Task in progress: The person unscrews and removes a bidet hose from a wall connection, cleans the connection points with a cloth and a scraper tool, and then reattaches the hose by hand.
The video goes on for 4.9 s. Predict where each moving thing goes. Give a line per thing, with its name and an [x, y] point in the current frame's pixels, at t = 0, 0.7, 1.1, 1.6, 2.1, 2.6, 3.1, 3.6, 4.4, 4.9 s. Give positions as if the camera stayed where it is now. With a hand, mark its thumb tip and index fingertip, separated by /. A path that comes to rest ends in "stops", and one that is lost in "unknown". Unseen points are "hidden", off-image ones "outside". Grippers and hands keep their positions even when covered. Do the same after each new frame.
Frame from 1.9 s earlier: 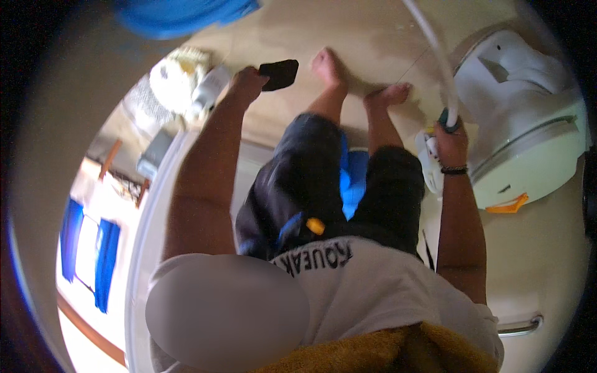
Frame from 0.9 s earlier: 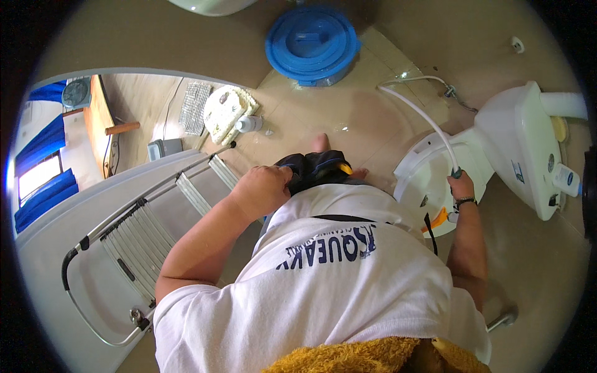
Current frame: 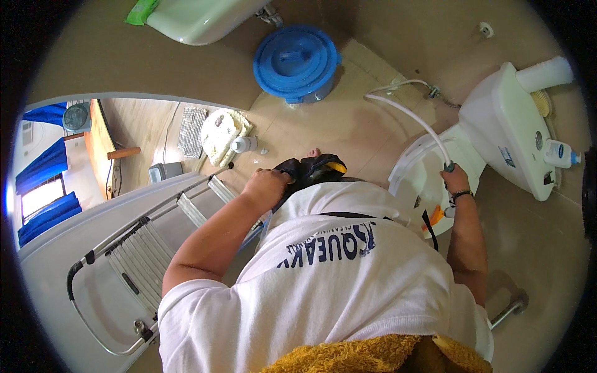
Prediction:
white bidet sprayer with hose: [447, 160] [451, 123] [489, 146] [517, 193] [519, 201] [528, 178] [519, 166] [527, 162] [471, 208] [471, 207]
green scouring pad: [449, 167] [447, 135] [522, 186] [504, 193] [504, 204] [519, 176] [528, 194] [523, 177] [487, 244] [481, 240]
left hand: [285, 186]/[287, 184] [443, 114]/[454, 105] [482, 125]/[473, 115] [508, 179]/[517, 175] [508, 190]/[520, 185] [513, 168]/[521, 170] [505, 151]/[511, 153] [509, 147]/[523, 147] [472, 208]/[463, 192] [471, 209]/[465, 195]
right hand: [442, 172]/[448, 172] [450, 148]/[453, 147] [516, 181]/[513, 190] [520, 210]/[515, 191] [523, 211]/[517, 198] [541, 204]/[536, 181] [540, 218]/[539, 191] [542, 184]/[527, 176] [503, 229]/[484, 225] [492, 232]/[475, 225]

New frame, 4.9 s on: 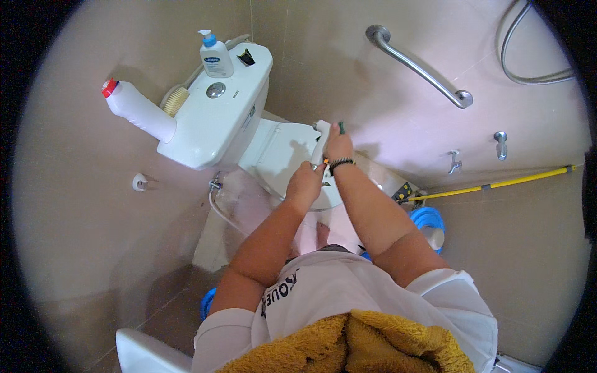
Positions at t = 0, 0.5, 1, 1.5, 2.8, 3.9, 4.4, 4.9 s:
white bidet sprayer with hose: [316, 160] [318, 158] [308, 166] [290, 176] [299, 135] [294, 185] [281, 198] [246, 226]
green scouring pad: [340, 128] [317, 142] [316, 144] [299, 145] [301, 145] [309, 161] stops
left hand: [319, 165]/[308, 171] [320, 165]/[308, 170] [313, 171]/[303, 179] [280, 163]/[293, 185] [295, 118]/[288, 123] [287, 194]/[280, 200] [278, 209]/[266, 204] [260, 221]/[261, 222]
right hand: [330, 125]/[329, 140] [333, 127]/[320, 140] [332, 113]/[313, 128] [319, 122]/[284, 136] [297, 131]/[292, 128] [314, 165]/[321, 152] [294, 201]/[289, 193] [318, 191]/[316, 182]

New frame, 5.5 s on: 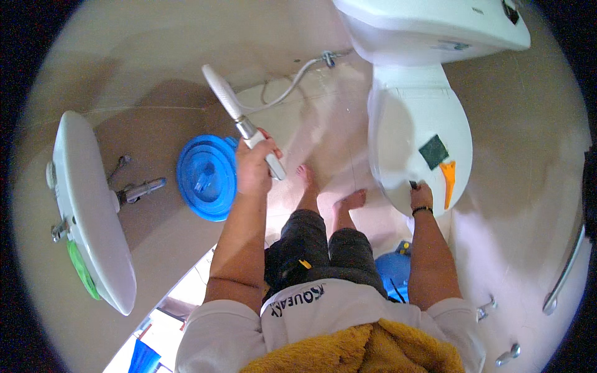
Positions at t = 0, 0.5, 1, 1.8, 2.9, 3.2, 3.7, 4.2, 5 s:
white bidet sprayer with hose: [245, 128] [247, 122] [253, 122] [263, 112] [259, 120] [251, 121] [250, 122] [265, 130] [262, 124]
small metal scraper blade: [413, 185] [411, 183] [406, 175] [277, 133] [242, 147] [225, 151] [219, 159] [233, 165] [240, 158]
left hand: [269, 141]/[263, 135] [268, 137]/[264, 130] [268, 137]/[263, 132] [275, 138]/[266, 118] [268, 152]/[268, 123] [258, 159]/[258, 128] [256, 168]/[264, 132] [268, 171]/[267, 136] [266, 160]/[262, 136]
right hand: [411, 188]/[415, 186] [411, 187]/[416, 186] [401, 178]/[404, 175] [268, 144]/[280, 139] [238, 156]/[248, 145] [221, 161]/[232, 155] [215, 173]/[227, 168] [239, 181]/[240, 175] [234, 172]/[247, 167]

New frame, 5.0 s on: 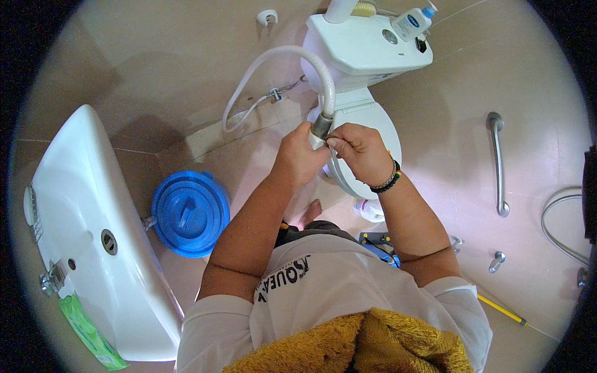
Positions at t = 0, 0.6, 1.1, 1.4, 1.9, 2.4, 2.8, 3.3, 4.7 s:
white bidet sprayer with hose: [321, 126] [318, 127] [318, 127] [321, 125] [319, 124] [314, 128] [304, 130] [307, 135] [311, 130]
small metal scraper blade: [331, 137] [325, 138] [320, 142] [330, 135] [322, 134] [326, 134] [320, 138] [319, 141] [331, 143]

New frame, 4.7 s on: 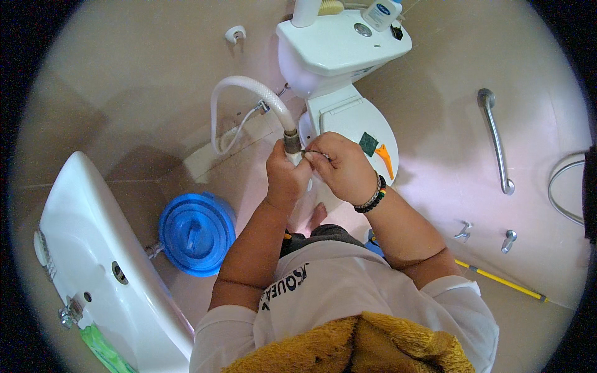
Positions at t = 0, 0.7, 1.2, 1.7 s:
left hand: [308, 152]/[299, 144] [302, 168]/[301, 150] [302, 173]/[301, 152] [303, 172]/[304, 152]

